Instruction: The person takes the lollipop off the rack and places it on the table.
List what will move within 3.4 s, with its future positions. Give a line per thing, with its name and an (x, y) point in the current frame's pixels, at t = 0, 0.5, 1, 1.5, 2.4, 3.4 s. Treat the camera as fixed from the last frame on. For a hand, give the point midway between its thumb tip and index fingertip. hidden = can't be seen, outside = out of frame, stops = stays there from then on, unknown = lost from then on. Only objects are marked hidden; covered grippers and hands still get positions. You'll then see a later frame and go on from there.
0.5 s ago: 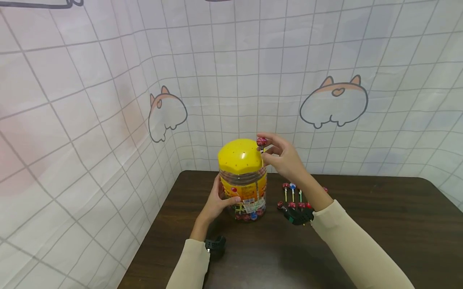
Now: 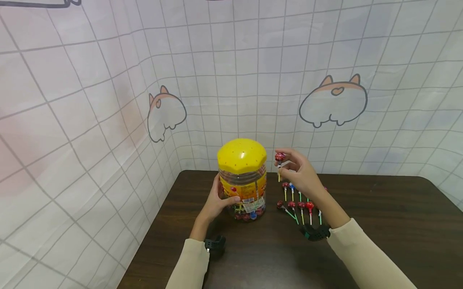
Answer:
red lollipop with yellow stick: (279, 160) (290, 178) (294, 193) (291, 210) (288, 218) (290, 223)
right hand: (274, 160) (285, 177) (290, 192) (287, 207) (282, 215) (287, 211)

